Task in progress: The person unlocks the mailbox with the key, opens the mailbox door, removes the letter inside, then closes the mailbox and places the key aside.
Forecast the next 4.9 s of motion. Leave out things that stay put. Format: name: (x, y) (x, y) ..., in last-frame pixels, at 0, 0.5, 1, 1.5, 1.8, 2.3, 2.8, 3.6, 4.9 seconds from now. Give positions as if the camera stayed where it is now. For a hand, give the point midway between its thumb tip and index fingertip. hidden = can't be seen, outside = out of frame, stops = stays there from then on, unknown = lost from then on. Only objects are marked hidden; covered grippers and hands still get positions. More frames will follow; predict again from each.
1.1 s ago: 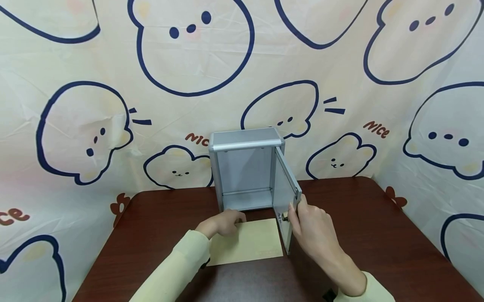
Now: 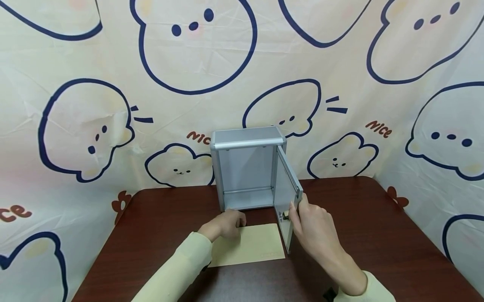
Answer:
left hand: (236, 231) (237, 231) (237, 230) (240, 222) (240, 213) (240, 186) (222, 143) (214, 130) (214, 132)

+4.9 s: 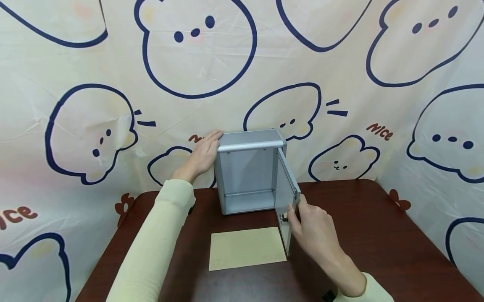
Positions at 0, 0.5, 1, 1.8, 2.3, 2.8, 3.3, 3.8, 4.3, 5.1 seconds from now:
silver-framed mailbox door: (287, 200) (286, 199) (287, 199) (287, 199) (286, 199) (286, 199) (282, 200) (280, 200) (276, 200) (271, 200)
small black-headed key: hidden hidden (298, 218) (299, 217) (298, 216) (297, 217) (292, 218) (288, 219) (280, 218) (273, 218)
right hand: (287, 210) (287, 206) (299, 199) (288, 215) (287, 219) (286, 219) (283, 221) (279, 221) (273, 220) (266, 219)

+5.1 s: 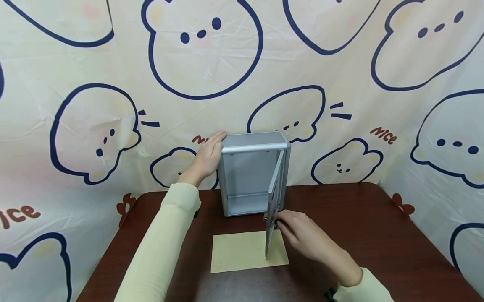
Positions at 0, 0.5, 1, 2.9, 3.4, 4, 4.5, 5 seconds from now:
silver-framed mailbox door: (275, 202) (271, 201) (270, 201) (262, 200) (260, 199) (258, 196) (256, 194) (255, 193)
small black-headed key: (277, 221) (272, 220) (269, 220) (256, 216) (253, 214) (247, 209) (243, 206) (241, 204)
right hand: (269, 222) (266, 221) (263, 222) (249, 218) (246, 217) (242, 214) (240, 213) (238, 211)

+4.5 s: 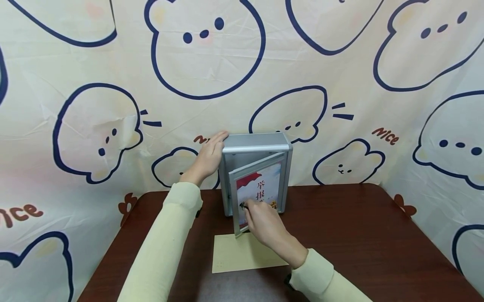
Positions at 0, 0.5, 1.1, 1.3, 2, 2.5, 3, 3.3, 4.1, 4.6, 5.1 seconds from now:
small black-headed key: (244, 206) (242, 204) (240, 200) (239, 198) (238, 195) (236, 192) stops
right hand: (242, 213) (240, 211) (236, 207) (235, 206) (234, 202) (233, 200) (233, 196) (232, 195) stops

